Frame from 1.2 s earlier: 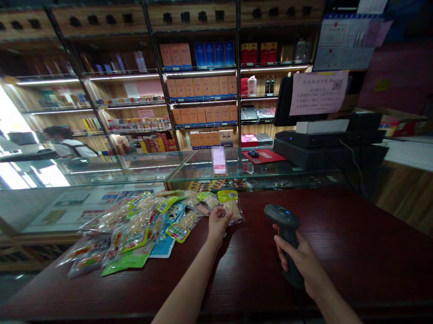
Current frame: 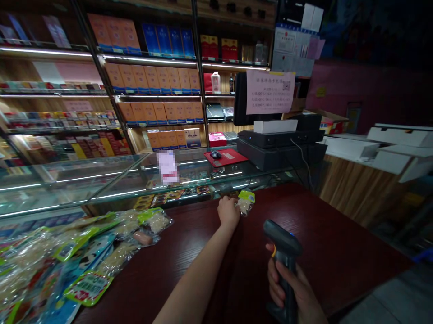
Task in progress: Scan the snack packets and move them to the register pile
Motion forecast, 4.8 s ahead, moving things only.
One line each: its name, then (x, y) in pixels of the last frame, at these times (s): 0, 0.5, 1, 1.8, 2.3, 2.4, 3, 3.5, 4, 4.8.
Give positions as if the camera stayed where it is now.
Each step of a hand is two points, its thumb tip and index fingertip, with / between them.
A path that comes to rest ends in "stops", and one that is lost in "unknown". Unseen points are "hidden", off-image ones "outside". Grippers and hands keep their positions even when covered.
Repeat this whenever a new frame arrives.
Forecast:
dark gray barcode scanner: (285, 265) (285, 264) (286, 271) (221, 254) (219, 258) (219, 259) (208, 268) (208, 271) (211, 269) (278, 262)
clear snack packet with green top: (155, 220) (155, 220) (155, 220) (155, 220) (157, 223) (156, 225) (184, 229) (183, 229) (182, 229) (220, 219)
left hand: (239, 206)/(238, 203) (241, 206)/(242, 201) (226, 219)/(228, 212) (148, 232)/(141, 237) (155, 232)/(145, 233) (152, 234)/(146, 232) (182, 247)/(180, 238) (181, 247)/(179, 240) (181, 247)/(179, 238) (216, 231)/(210, 223)
right hand: (276, 261)/(269, 250) (276, 263)/(270, 250) (275, 264)/(270, 252) (211, 251)/(210, 242) (210, 253)/(209, 245) (210, 253)/(209, 245) (192, 271)/(197, 253) (192, 274)/(200, 264) (194, 272)/(200, 255) (265, 258)/(264, 245)

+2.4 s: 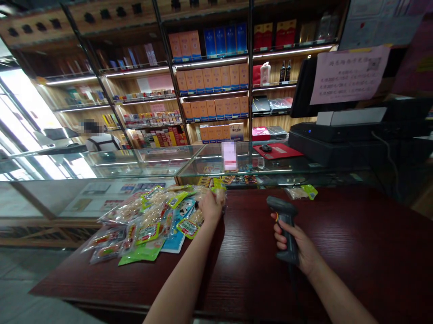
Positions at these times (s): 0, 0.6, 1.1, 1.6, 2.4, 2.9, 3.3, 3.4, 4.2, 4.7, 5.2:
dark gray barcode scanner: (286, 228) (278, 229) (279, 231) (281, 231) (354, 244) (357, 246) (356, 244) (356, 244) (358, 245) (360, 247) (323, 240)
clear snack packet with green top: (219, 195) (242, 203) (241, 202) (240, 202) (274, 201) (300, 188) (300, 188) (300, 189) (307, 188) (302, 192) (302, 192)
left hand: (220, 200)/(216, 198) (244, 214)/(241, 208) (243, 214)/(241, 209) (244, 214)/(241, 208) (273, 209)/(267, 202) (292, 189)/(291, 185) (295, 193)/(287, 182) (298, 197)/(293, 185) (316, 205)/(319, 199) (305, 206)/(308, 199) (252, 221)/(257, 211)
right hand: (277, 221)/(274, 216) (268, 227)/(265, 218) (267, 229)/(269, 226) (269, 228)/(268, 220) (339, 236)/(333, 228) (344, 234)/(337, 230) (344, 234)/(337, 229) (345, 234)/(337, 229) (345, 234)/(337, 230) (345, 236)/(338, 230) (310, 232)/(307, 225)

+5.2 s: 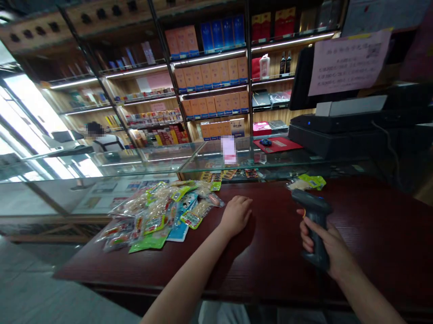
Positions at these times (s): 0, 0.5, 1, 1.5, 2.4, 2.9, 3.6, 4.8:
dark gray barcode scanner: (315, 225) (281, 215) (281, 214) (282, 213) (282, 213) (282, 213) (276, 217) (284, 222)
clear snack packet with green top: hidden hidden hidden (241, 206) (233, 194) (226, 201) (236, 194) (229, 193)
left hand: (250, 211)/(255, 202) (207, 204)/(209, 202) (203, 190)/(206, 190) (241, 224)/(243, 221) (235, 199)/(228, 202) (225, 193)/(237, 197) (241, 201)/(237, 197) (236, 199)/(233, 196)
right hand: (303, 218)/(301, 213) (273, 211)/(269, 206) (274, 209)/(270, 206) (275, 207)/(271, 205) (275, 208)/(271, 204) (274, 209)/(270, 205) (267, 214)/(264, 206) (272, 222)/(269, 214)

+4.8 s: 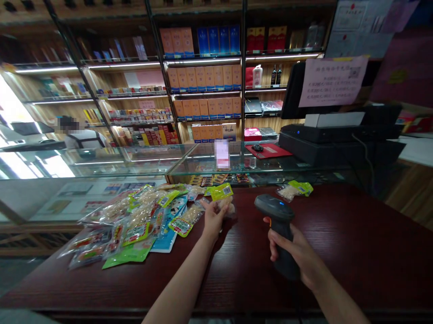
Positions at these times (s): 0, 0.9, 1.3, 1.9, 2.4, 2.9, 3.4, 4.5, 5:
dark gray barcode scanner: (281, 230) (341, 243) (352, 239) (347, 236) (331, 241) (277, 254) (269, 253) (285, 246) (282, 244)
clear snack packet with green top: (223, 199) (272, 189) (280, 183) (283, 185) (278, 189) stops
clear snack packet with green top: (187, 219) (187, 219) (187, 219) (187, 219) (187, 219) (187, 219) (191, 215) (227, 205) (225, 197)
left hand: (229, 206)/(226, 202) (277, 194)/(268, 192) (278, 185)/(274, 181) (279, 194)/(277, 186) (267, 197)/(268, 192) (211, 215)/(213, 213) (195, 219)/(188, 215) (224, 198)/(224, 196) (224, 201)/(227, 196)
right hand: (269, 230)/(265, 222) (325, 233)/(321, 230) (336, 228)/(332, 226) (332, 226)/(327, 226) (314, 232)/(311, 229) (261, 250)/(260, 243) (253, 251)/(254, 243) (271, 239)/(270, 234) (267, 238)/(269, 234)

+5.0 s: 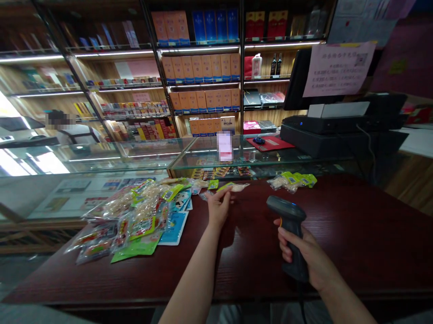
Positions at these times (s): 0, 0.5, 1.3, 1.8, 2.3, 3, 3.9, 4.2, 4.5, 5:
dark gray barcode scanner: (291, 232) (285, 230) (277, 231) (293, 233) (323, 235) (345, 230) (300, 245) (286, 247) stops
clear snack packet with green top: (231, 188) (237, 189) (237, 192) (238, 193) (254, 182) (280, 176) (271, 181) stops
clear snack packet with green top: hidden hidden hidden hidden hidden hidden hidden hidden (170, 189) (188, 191)
left hand: (230, 192)/(231, 188) (239, 198)/(227, 187) (241, 200)/(235, 198) (238, 197)/(234, 195) (255, 194)/(247, 182) (273, 175)/(267, 173) (228, 197)/(230, 195) (188, 197)/(186, 193) (173, 197)/(174, 195) (178, 192)/(186, 185)
right hand: (277, 227)/(277, 223) (269, 226)/(269, 220) (260, 225)/(263, 222) (276, 227)/(276, 222) (308, 226)/(303, 223) (327, 221)/(323, 220) (283, 240)/(280, 232) (268, 245)/(268, 236) (269, 242)/(269, 233) (268, 246)/(269, 234)

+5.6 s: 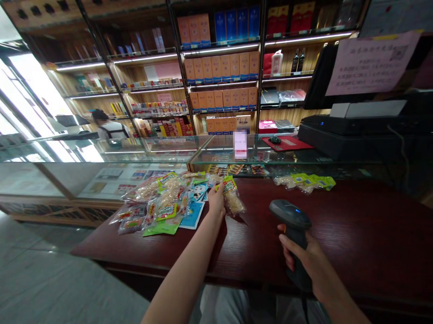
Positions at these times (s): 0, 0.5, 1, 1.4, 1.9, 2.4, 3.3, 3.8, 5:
dark gray barcode scanner: (295, 238) (295, 236) (294, 235) (291, 235) (291, 236) (294, 237) (340, 244) (350, 239) (345, 237)
clear snack packet with green top: (232, 196) (233, 202) (241, 201) (249, 194) (249, 194) (249, 193) (264, 182) (293, 169) (289, 174)
left hand: (224, 181)/(225, 185) (237, 190)/(235, 188) (242, 189)/(240, 191) (253, 203)/(250, 193) (252, 203)/(251, 194) (252, 203)/(250, 193) (268, 189)/(262, 183) (288, 169)/(279, 165) (288, 175)/(280, 172)
right hand: (279, 232)/(279, 227) (279, 230)/(280, 226) (278, 230)/(278, 226) (274, 230)/(275, 224) (274, 232)/(276, 230) (277, 230)/(277, 225) (324, 234)/(316, 231) (335, 227)/(325, 226) (328, 226)/(321, 226)

